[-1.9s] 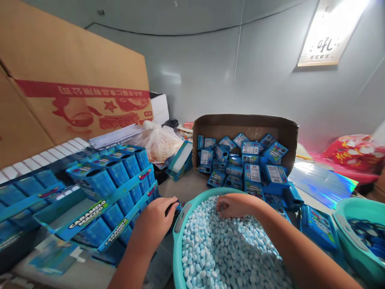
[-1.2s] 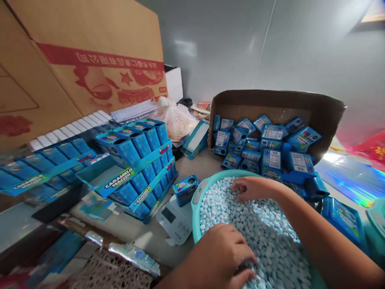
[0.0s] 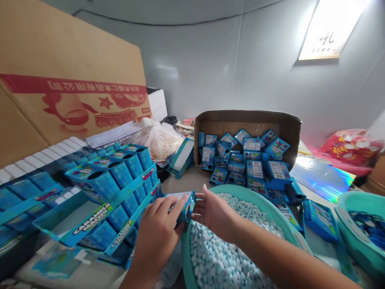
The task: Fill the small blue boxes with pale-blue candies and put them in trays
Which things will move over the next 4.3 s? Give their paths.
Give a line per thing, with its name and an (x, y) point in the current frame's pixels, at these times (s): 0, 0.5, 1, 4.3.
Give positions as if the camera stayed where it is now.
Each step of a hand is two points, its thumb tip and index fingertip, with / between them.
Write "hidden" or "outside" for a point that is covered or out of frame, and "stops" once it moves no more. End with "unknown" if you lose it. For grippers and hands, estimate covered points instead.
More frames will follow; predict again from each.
small blue candy box: (180, 206) (180, 207) (185, 212) (168, 225)
left hand: (175, 216)/(186, 198) (179, 220)/(189, 203) (184, 226)/(198, 213) (169, 222)/(170, 215)
right hand: (205, 183)/(193, 196) (196, 195)/(200, 198) (195, 208)/(196, 205) (227, 249)/(210, 253)

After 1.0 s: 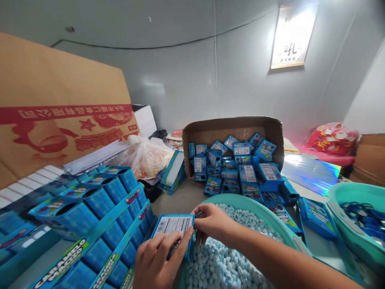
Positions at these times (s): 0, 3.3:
small blue candy box: (176, 233) (158, 252)
left hand: (175, 249)/(190, 232) (159, 248)/(160, 239)
right hand: (186, 227)/(188, 222) (225, 269)/(207, 278)

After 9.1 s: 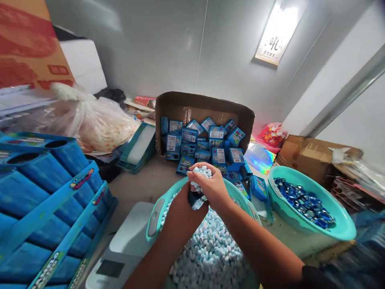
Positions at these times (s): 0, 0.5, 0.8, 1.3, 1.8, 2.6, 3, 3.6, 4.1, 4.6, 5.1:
small blue candy box: (196, 197) (197, 190) (196, 193) (197, 193) (196, 194) hidden hidden (190, 200) (194, 206) (196, 207) (186, 206)
left hand: (205, 197)/(199, 182) (209, 193)/(207, 180) (208, 195)/(207, 186) stops
right hand: (184, 175)/(190, 171) (192, 167)/(195, 171) (191, 170)/(194, 173) (193, 170)/(196, 173) (196, 169)/(199, 173) unknown

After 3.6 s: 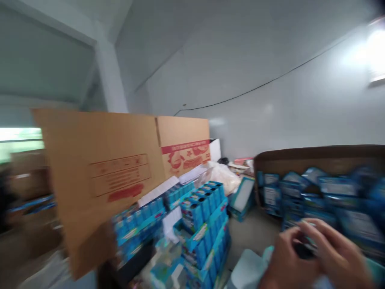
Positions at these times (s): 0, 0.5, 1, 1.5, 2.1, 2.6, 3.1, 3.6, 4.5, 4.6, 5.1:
small blue candy box: (305, 251) (314, 267) (317, 267) (304, 266) (303, 258) (326, 234) (325, 244) (326, 246) (328, 251) stops
handful of pale-blue candies: hidden hidden hidden hidden hidden hidden (346, 275) (321, 222) (323, 231) (324, 232) (326, 237)
left hand: (334, 265)/(318, 243) (309, 248)/(318, 253) (310, 243)/(299, 248) (314, 252)/(299, 237) (311, 252)/(292, 232) (343, 238)/(318, 214) (334, 260)/(327, 244) unknown

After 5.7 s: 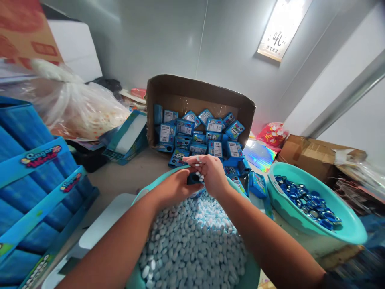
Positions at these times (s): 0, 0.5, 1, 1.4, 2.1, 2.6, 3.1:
small blue candy box: (194, 178) (196, 181) (197, 179) (195, 180) (186, 175) (187, 178) (190, 182)
left hand: (202, 187)/(205, 179) (204, 185)/(208, 175) (204, 182)/(201, 169) (204, 184)/(205, 172) (196, 168)/(188, 162) (195, 171)/(186, 170) (200, 181)/(196, 170)
right hand: (199, 160)/(189, 165) (197, 164)/(188, 167) (207, 160)/(200, 160) (201, 173)/(197, 182) (197, 182)/(196, 181) (193, 211)/(194, 207) (194, 172)/(193, 169)

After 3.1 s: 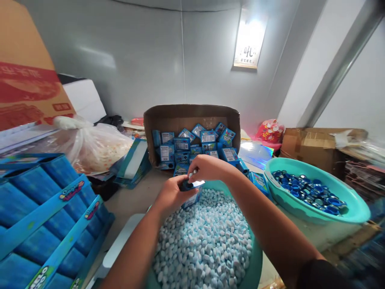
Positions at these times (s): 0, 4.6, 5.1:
small blue candy box: (190, 191) (117, 234) (120, 234)
left hand: (198, 189)/(195, 180) (120, 253)/(113, 245) outside/(77, 287)
right hand: (191, 182)/(190, 180) (179, 219)/(178, 205) (179, 222)/(182, 209)

